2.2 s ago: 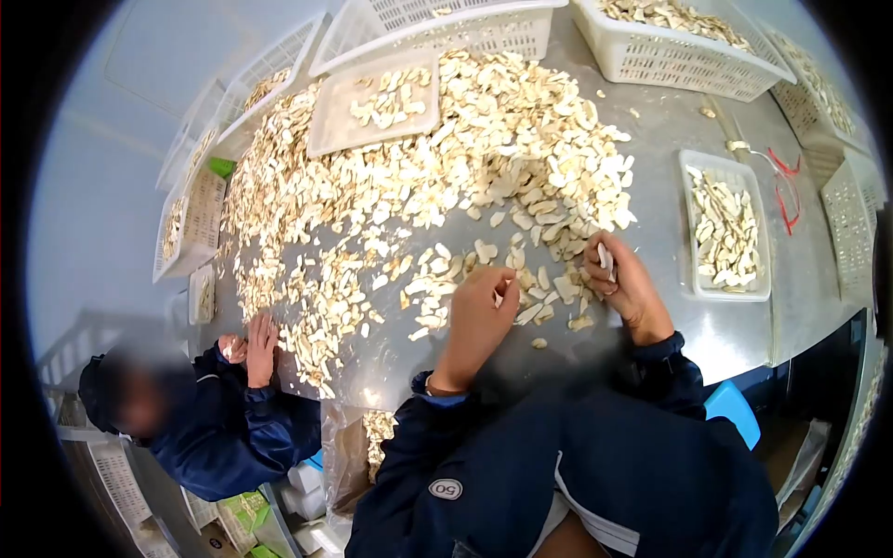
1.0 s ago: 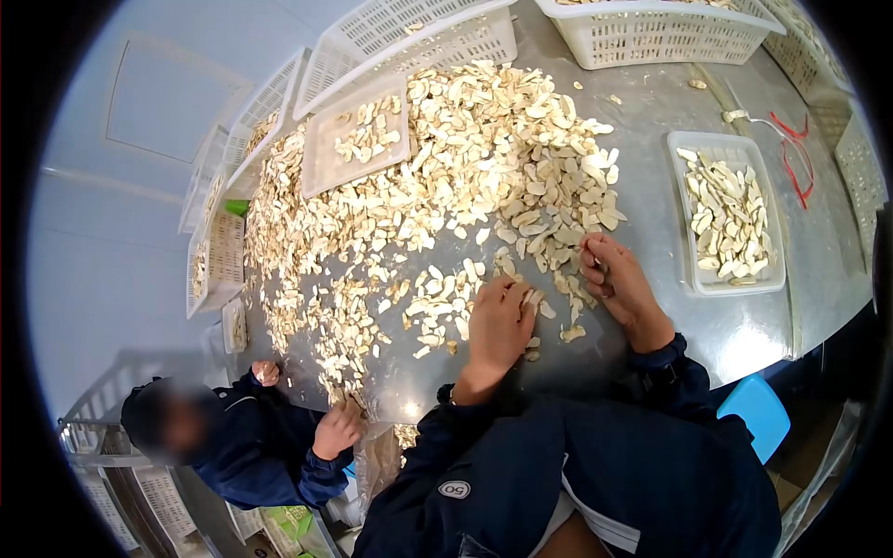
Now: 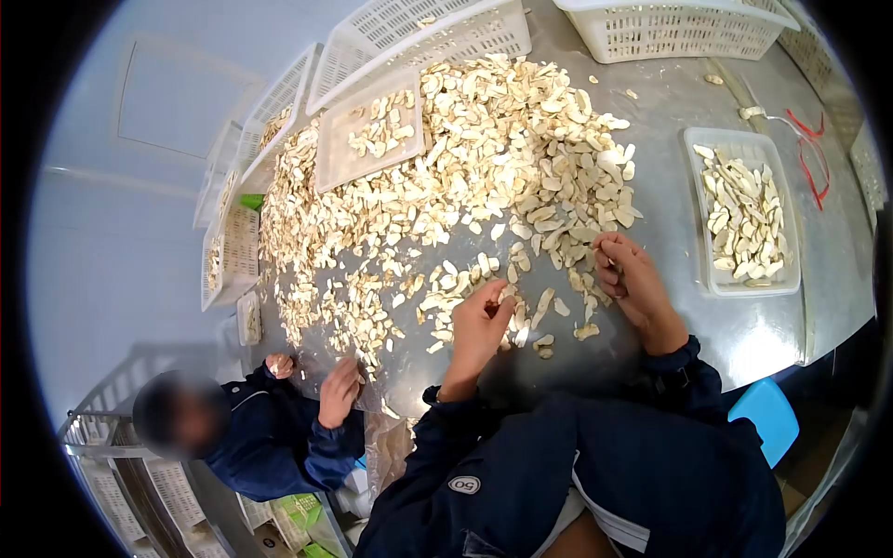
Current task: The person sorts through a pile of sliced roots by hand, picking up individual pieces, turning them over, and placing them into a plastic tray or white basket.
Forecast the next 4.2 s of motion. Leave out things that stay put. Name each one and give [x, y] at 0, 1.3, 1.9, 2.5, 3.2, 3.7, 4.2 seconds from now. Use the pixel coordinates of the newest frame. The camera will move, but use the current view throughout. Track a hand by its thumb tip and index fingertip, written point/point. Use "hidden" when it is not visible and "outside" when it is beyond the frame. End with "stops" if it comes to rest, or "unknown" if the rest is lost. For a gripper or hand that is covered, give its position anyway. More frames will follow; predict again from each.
small bunch of root slices: [617, 272] [596, 293] [629, 270] [634, 268] [618, 274] stops
left hand: [510, 300]/[506, 287] [493, 274]/[485, 262] [478, 299]/[475, 288] [570, 292]/[571, 278] [544, 294]/[552, 288] [547, 298]/[548, 285] [491, 250]/[483, 253]
right hand: [605, 243]/[598, 247] [580, 268]/[567, 272] [620, 234]/[612, 238] [626, 230]/[616, 233] [607, 244]/[600, 246] stops

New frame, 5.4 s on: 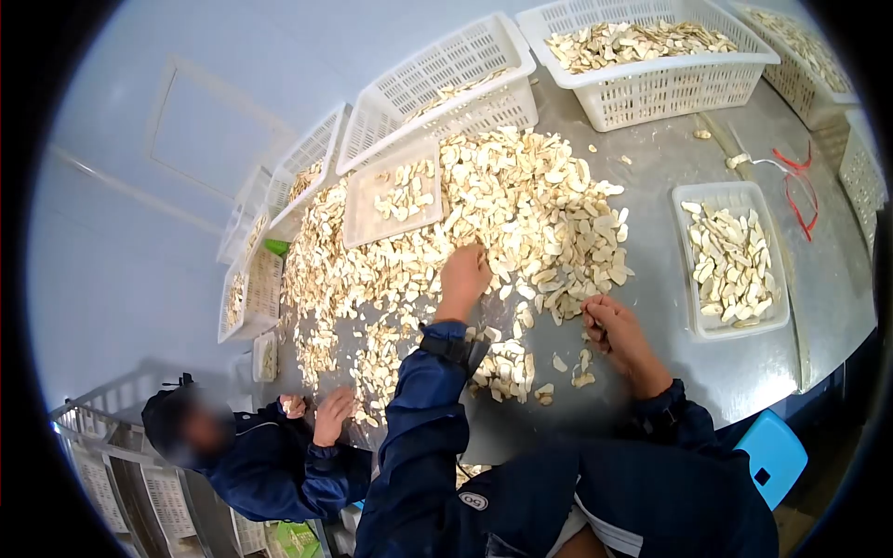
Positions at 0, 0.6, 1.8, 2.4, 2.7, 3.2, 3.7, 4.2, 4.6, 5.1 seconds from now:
small bunch of root slices: [599, 328] [597, 332] [593, 332] [593, 331] [591, 332] [590, 334] [589, 335] stops
left hand: [485, 263]/[482, 254] [524, 252]/[526, 247] [515, 255]/[516, 246] [508, 232]/[516, 225] [420, 193]/[413, 181] [542, 226]/[535, 213] [502, 232]/[500, 224] [549, 216]/[548, 210] [543, 219]/[540, 216] [535, 224]/[535, 215]
right hand: [590, 307]/[584, 310] [590, 308]/[584, 310] [587, 311]/[579, 313] [586, 311]/[580, 314] [585, 312]/[578, 314] [582, 314]/[577, 316] [580, 316]/[574, 318] [580, 316]/[573, 320] stops

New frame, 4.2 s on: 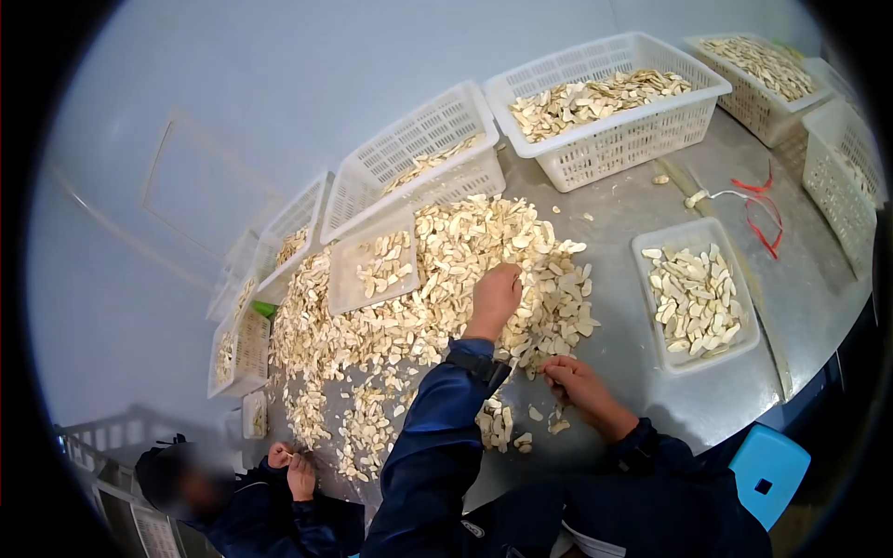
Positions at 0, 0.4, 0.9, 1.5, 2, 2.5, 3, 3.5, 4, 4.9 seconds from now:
small bunch of root slices: [557, 385] [552, 386] [552, 387] [554, 380] [575, 363] [582, 360] [570, 375] [565, 384] stops
left hand: [516, 279]/[515, 274] [511, 283]/[508, 279] [504, 287]/[504, 279] [518, 308]/[512, 302] [504, 354]/[498, 347] [570, 439]/[577, 429] [508, 410]/[507, 399] [513, 382]/[513, 374] [531, 381]/[530, 374] [526, 387]/[525, 378]
right hand: [547, 369]/[542, 373] [546, 372]/[538, 376] [545, 373]/[538, 377] [552, 362]/[541, 378] [575, 343]/[563, 353] [591, 335]/[582, 331] [565, 353]/[559, 355] [559, 355]/[549, 360] [567, 352]/[558, 359] [559, 360]/[552, 361]

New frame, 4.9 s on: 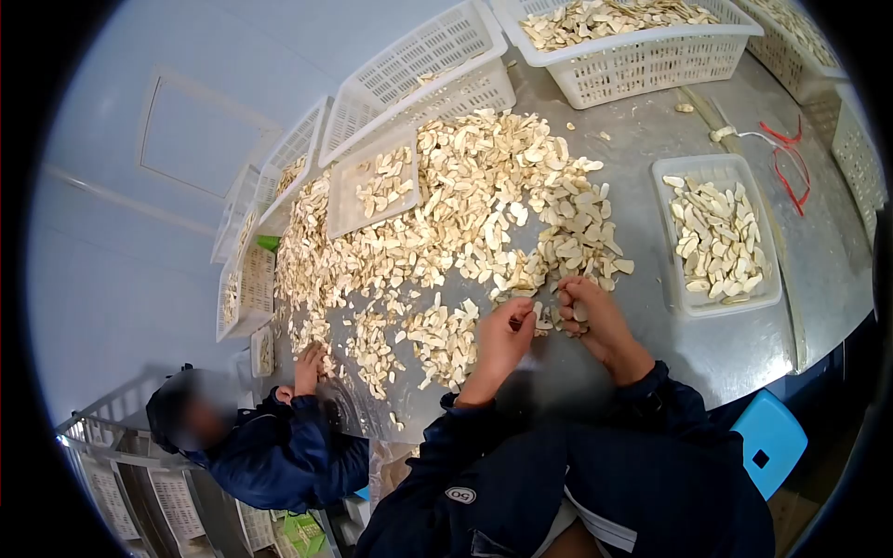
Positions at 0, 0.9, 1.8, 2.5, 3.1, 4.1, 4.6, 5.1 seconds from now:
small bunch of root slices: [579, 311] [575, 314] [573, 316] [571, 316] [562, 322] [562, 320] [564, 323] [574, 314]
left hand: [532, 313]/[532, 304] [513, 297]/[509, 279] [495, 313]/[490, 305] [488, 295]/[492, 286] [501, 289]/[500, 282] [470, 399]/[469, 390] [484, 408]/[485, 396] [522, 354]/[520, 345]
right hand: [570, 285]/[562, 286] [564, 290]/[556, 292] [562, 293]/[554, 293] [560, 293]/[553, 294] [555, 293]/[541, 299] [554, 296]/[544, 298] [552, 297]/[543, 300] [565, 286]/[555, 288]

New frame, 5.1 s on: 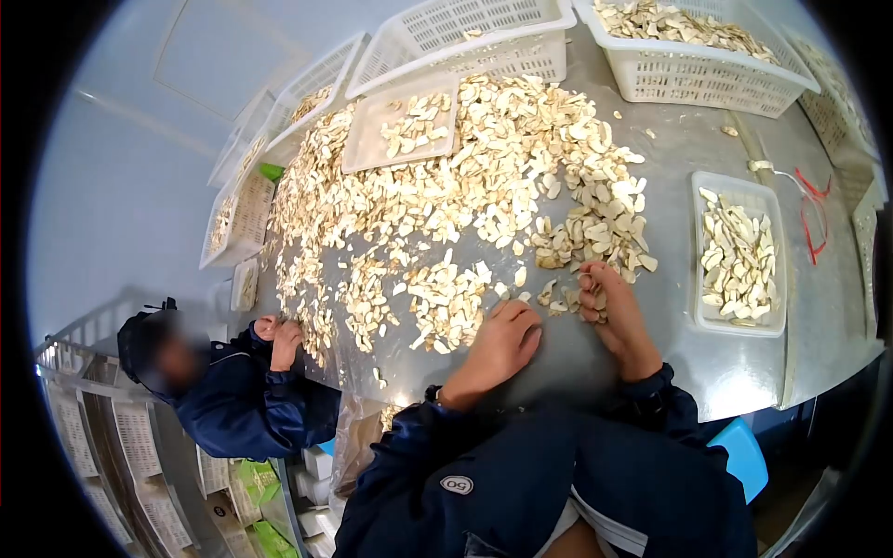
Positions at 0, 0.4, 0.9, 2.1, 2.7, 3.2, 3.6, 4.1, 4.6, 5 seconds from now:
small bunch of root slices: [599, 299] [614, 290] [615, 290] [586, 292] [590, 292] hidden hidden hidden hidden hidden
left hand: [538, 330]/[537, 320] [588, 306]/[592, 291] [528, 293]/[527, 284] [507, 302]/[507, 290] [539, 303]/[546, 287] [542, 278]/[547, 259] [548, 277]/[547, 268] [536, 285]/[536, 280] [533, 280]/[545, 271] [508, 267]/[537, 263]
right hand: [595, 268]/[584, 269] [615, 258]/[606, 258] [613, 259]/[604, 259] [574, 282]/[567, 281] [576, 281]/[569, 279] [591, 273]/[585, 269] [593, 271]/[586, 267] [577, 281]/[570, 279] [577, 276]/[574, 281] [579, 279]/[580, 286]

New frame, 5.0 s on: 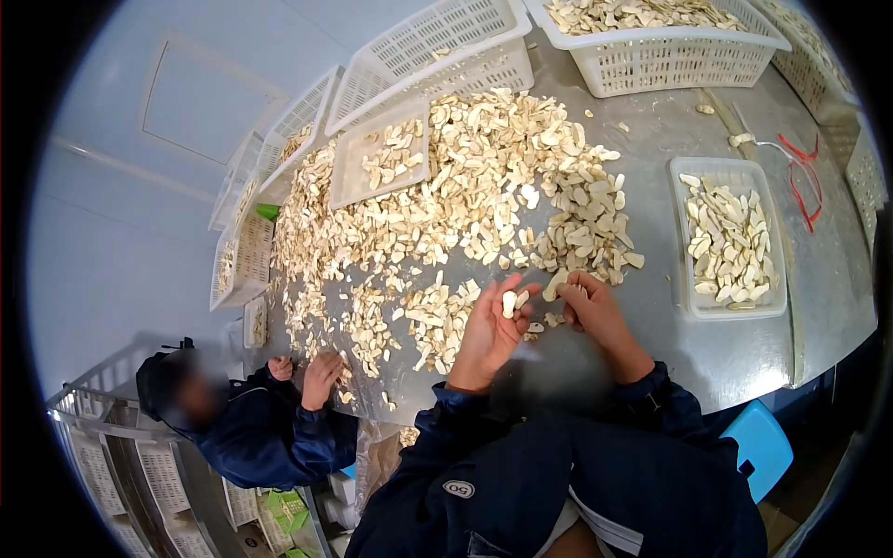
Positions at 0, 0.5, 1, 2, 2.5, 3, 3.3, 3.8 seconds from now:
long pale root slice: [554, 285] [552, 287] [552, 287] [543, 297] [543, 298] [543, 298] [539, 299] [529, 313]
left hand: [491, 283]/[519, 276] [506, 290]/[516, 278] [516, 301]/[515, 281] [543, 315]/[541, 298] [541, 315]/[540, 299] [540, 317]/[540, 299] [538, 316]/[538, 301] [532, 322]/[532, 305]
right hand: [560, 287]/[562, 293] [557, 289]/[560, 297] [558, 287]/[561, 294] [546, 306]/[544, 307] [545, 307]/[545, 307] [544, 307]/[546, 306] [544, 309]/[543, 305] [542, 321]/[542, 316]

